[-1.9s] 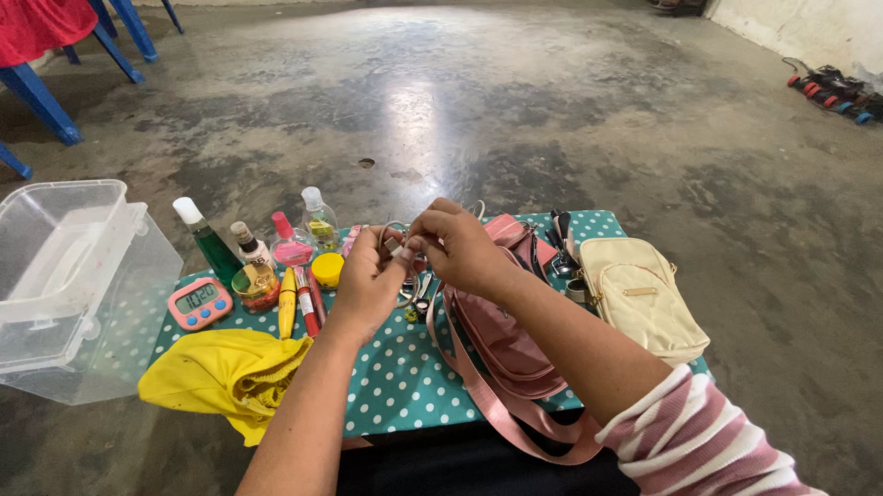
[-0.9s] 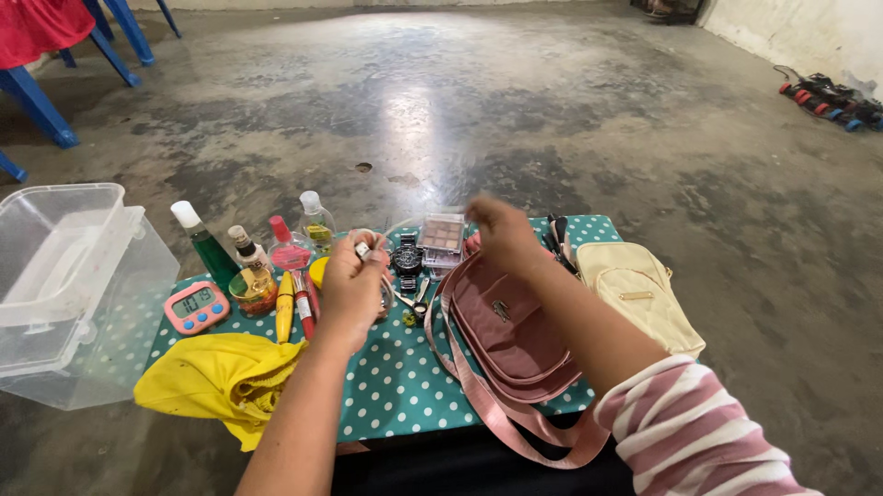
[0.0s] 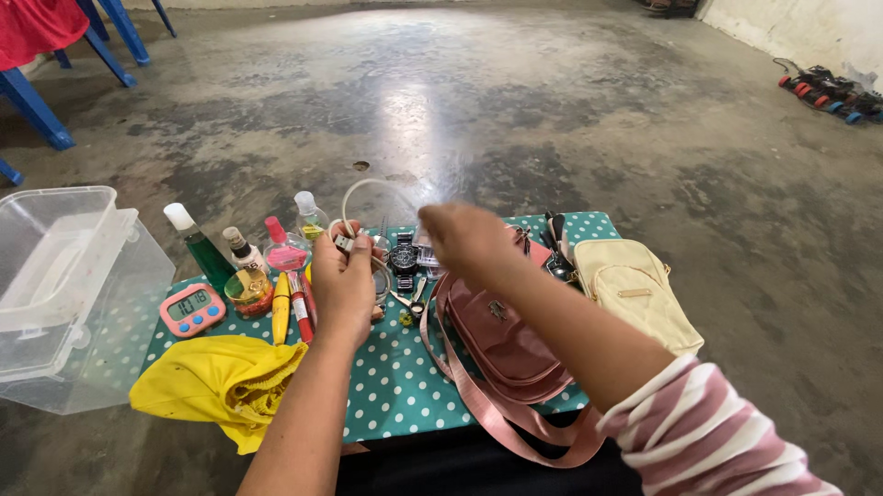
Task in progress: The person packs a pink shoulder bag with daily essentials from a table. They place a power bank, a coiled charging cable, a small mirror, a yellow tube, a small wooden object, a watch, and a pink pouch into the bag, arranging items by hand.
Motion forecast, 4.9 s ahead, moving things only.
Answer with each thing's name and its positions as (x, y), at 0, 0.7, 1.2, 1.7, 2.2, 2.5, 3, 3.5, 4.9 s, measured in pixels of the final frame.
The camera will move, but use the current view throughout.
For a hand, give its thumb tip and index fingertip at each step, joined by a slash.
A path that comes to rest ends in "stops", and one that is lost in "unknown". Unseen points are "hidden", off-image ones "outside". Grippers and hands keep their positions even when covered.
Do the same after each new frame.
white charging cable: (353, 234) (365, 244) (324, 249) (337, 250) (347, 247) (343, 243) (346, 251) (375, 257) (401, 281)
left hand: (363, 238)/(359, 228) (398, 248)/(372, 241) (332, 236)/(339, 232) (347, 241)/(357, 248) (359, 235)/(364, 233) (358, 233)/(359, 226) (363, 241)/(365, 242) (396, 252)/(394, 265) (416, 295)/(411, 282)
right hand: (431, 226)/(427, 223) (402, 290)/(395, 282) (440, 264)/(429, 259) (455, 253)/(429, 249) (458, 202)/(434, 194) (462, 172)/(435, 162) (432, 218)/(400, 205) (427, 265)/(392, 236) (422, 321)/(429, 260)

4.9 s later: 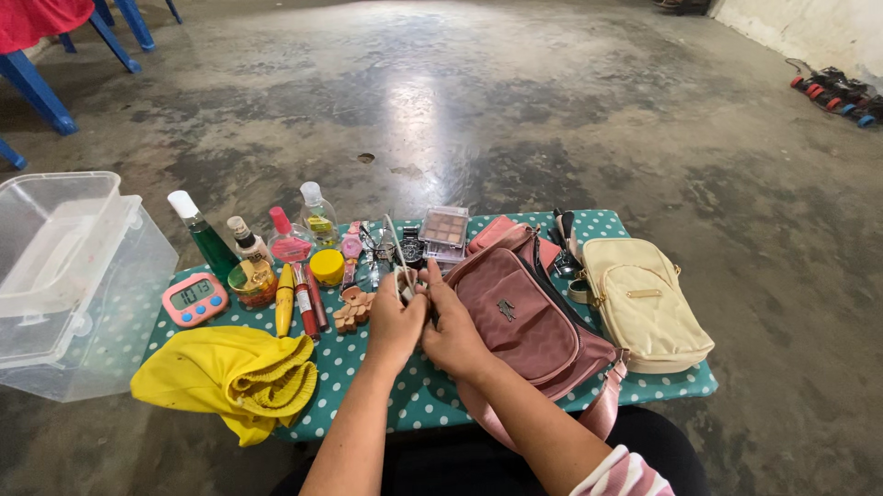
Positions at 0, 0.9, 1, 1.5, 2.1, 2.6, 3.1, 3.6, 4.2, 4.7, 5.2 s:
white charging cable: (406, 278) (405, 271) (407, 273) (398, 265) (411, 266) (430, 235) (426, 218) (425, 226) (426, 227) (425, 234) (442, 236)
left hand: (420, 292)/(416, 279) (421, 286)/(422, 282) (427, 285)/(425, 279) (416, 272)/(409, 266) (402, 241)/(381, 246) (386, 246)/(385, 218) (401, 246)/(403, 233) (417, 261)/(413, 238) (422, 257)/(419, 245) (421, 262)/(417, 256) (440, 264)/(433, 257)
right hand: (426, 319)/(434, 258) (397, 316)/(422, 249) (398, 307)/(410, 266) (403, 319)/(400, 268) (411, 289)/(413, 272) (418, 253)/(417, 243) (415, 236)/(417, 234) (410, 239)/(404, 246) (415, 245)/(403, 253) (450, 230)/(445, 222) (524, 262)/(541, 246)

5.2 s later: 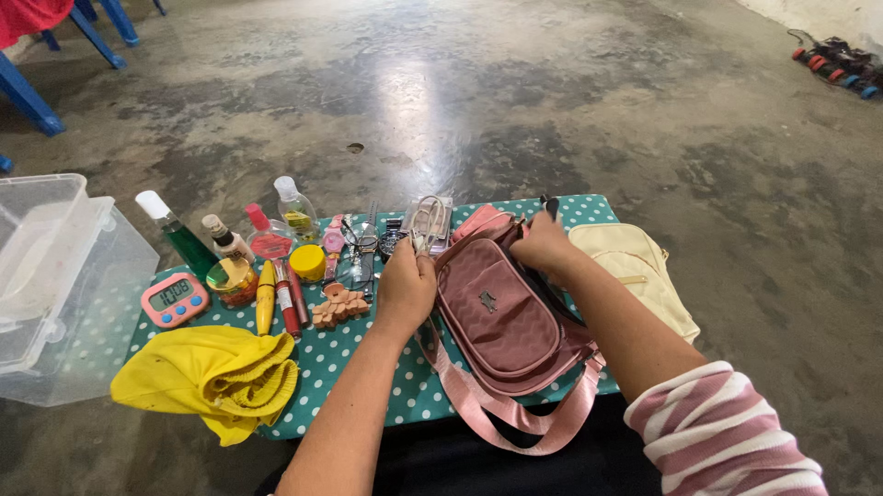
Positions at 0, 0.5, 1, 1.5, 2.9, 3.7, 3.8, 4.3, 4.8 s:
white charging cable: (425, 225) (423, 223) (375, 202) (419, 226) (435, 270) (429, 309) stops
pink shoulder bag: (502, 310) (499, 312) (437, 305) (444, 308) (454, 311) stops
left hand: (424, 253)/(418, 246) (421, 251)/(416, 247) (382, 226)/(389, 225) (419, 250)/(420, 258) (443, 277)/(428, 285) (452, 269)/(433, 265) (437, 267)/(406, 230) (428, 281)/(414, 276) (435, 271)/(411, 267)
right hand: (512, 248)/(530, 231) (480, 253)/(478, 239) (439, 237)/(446, 223) (446, 245)/(445, 236) (458, 242)/(457, 228) (450, 269)/(466, 232) (447, 270)/(466, 230) (447, 265)/(470, 227) (440, 277)/(485, 207)

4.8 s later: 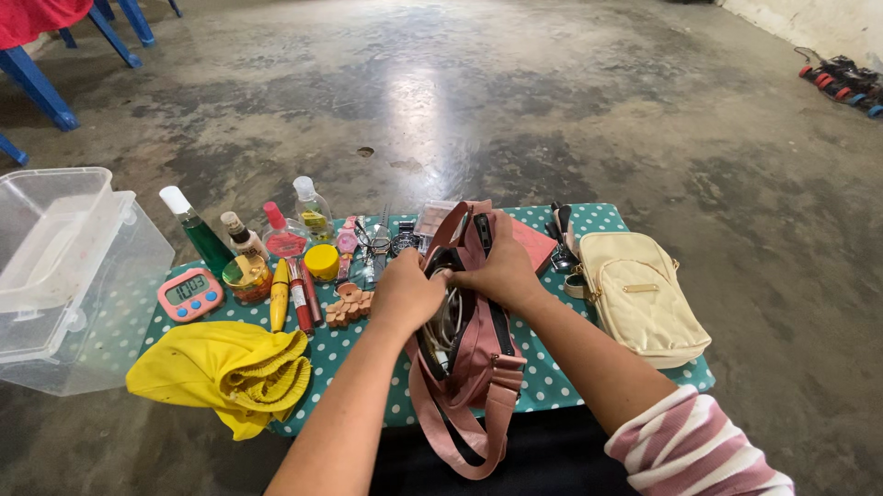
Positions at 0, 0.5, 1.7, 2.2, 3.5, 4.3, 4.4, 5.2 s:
pink shoulder bag: (469, 314) (471, 310) (512, 317) (507, 315) (481, 310) stops
red lip gloss tube: (298, 295) (298, 295) (298, 295) (298, 295) (298, 295) (278, 276) (281, 277) (400, 244)
left hand: (446, 275)/(422, 270) (428, 291)/(423, 280) (504, 269)/(473, 264) (482, 264)/(457, 263) (326, 299)/(304, 266) (311, 304)/(299, 290) (303, 295)/(291, 278) (424, 237)/(412, 216)
right hand: (450, 282)/(497, 214) (463, 276)/(503, 213) (502, 253)/(530, 222) (497, 253)/(528, 220) (387, 307)/(381, 270) (390, 297)/(385, 271) (394, 288)/(388, 269) (429, 257)/(415, 231)

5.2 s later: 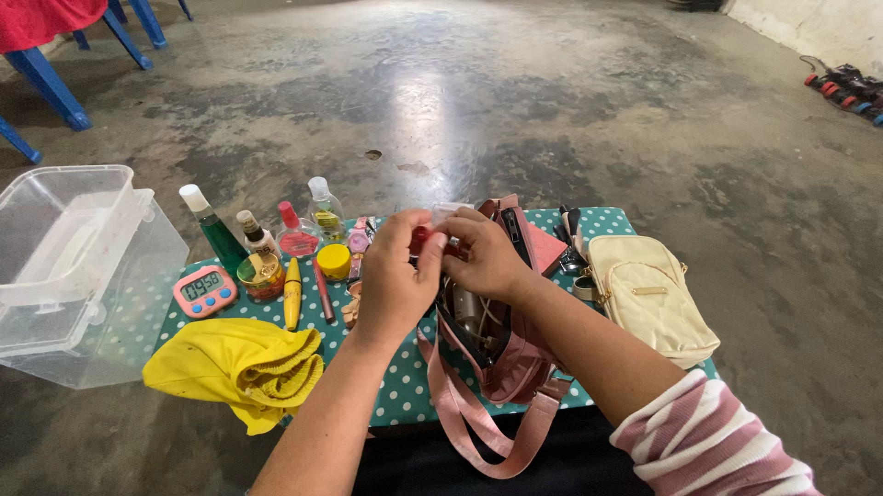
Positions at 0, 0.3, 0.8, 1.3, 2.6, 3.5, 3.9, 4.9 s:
red lip gloss tube: (425, 238) (474, 233) (481, 262) (484, 314) (484, 319) (472, 328) stops
yellow mascara tube: (292, 293) (292, 293) (292, 293) (292, 293) (292, 293) (292, 293) (288, 273) (352, 235)
left hand: (440, 234)/(429, 214) (457, 262)/(436, 233) (440, 277)/(437, 254) (444, 275)/(443, 258) (454, 275)/(453, 266) (426, 286)/(430, 281) (332, 294)/(320, 283) (356, 249)/(349, 230)
right hand: (442, 256)/(429, 230) (461, 255)/(465, 228) (477, 272)/(467, 259) (487, 301)/(465, 297) (493, 293)/(469, 292) (382, 251)/(375, 225) (387, 294)/(374, 249) (409, 262)/(390, 236)

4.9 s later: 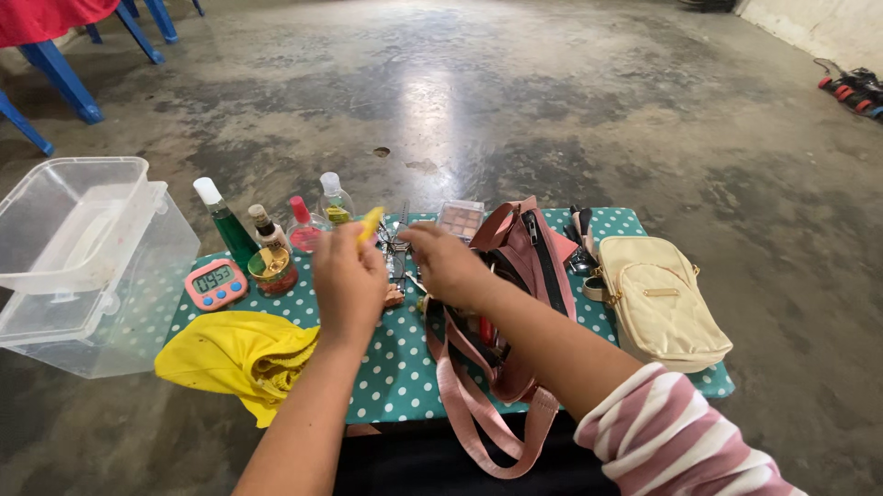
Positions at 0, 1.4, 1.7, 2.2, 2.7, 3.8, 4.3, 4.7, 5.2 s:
pink shoulder bag: (519, 300) (510, 314) (507, 311) (498, 310) (507, 310) (521, 319) (523, 297) stops
yellow mascara tube: (367, 229) (472, 291) (474, 283) (464, 295) (471, 284) (484, 274) stops
left hand: (366, 245)/(360, 225) (444, 279)/(442, 265) (447, 264)/(451, 250) (455, 272)/(453, 255) (468, 278)/(455, 260) (469, 283)/(472, 274) (391, 292)/(385, 280) (344, 293)/(334, 288) (343, 294)/(344, 297)
right hand: (418, 258)/(399, 232) (487, 281)/(455, 280) (489, 273)/(466, 271) (478, 281)/(462, 275) (490, 259)/(471, 251) (454, 244)/(440, 223) (387, 259)/(379, 236) (388, 274)/(379, 253) (395, 275)/(389, 258)

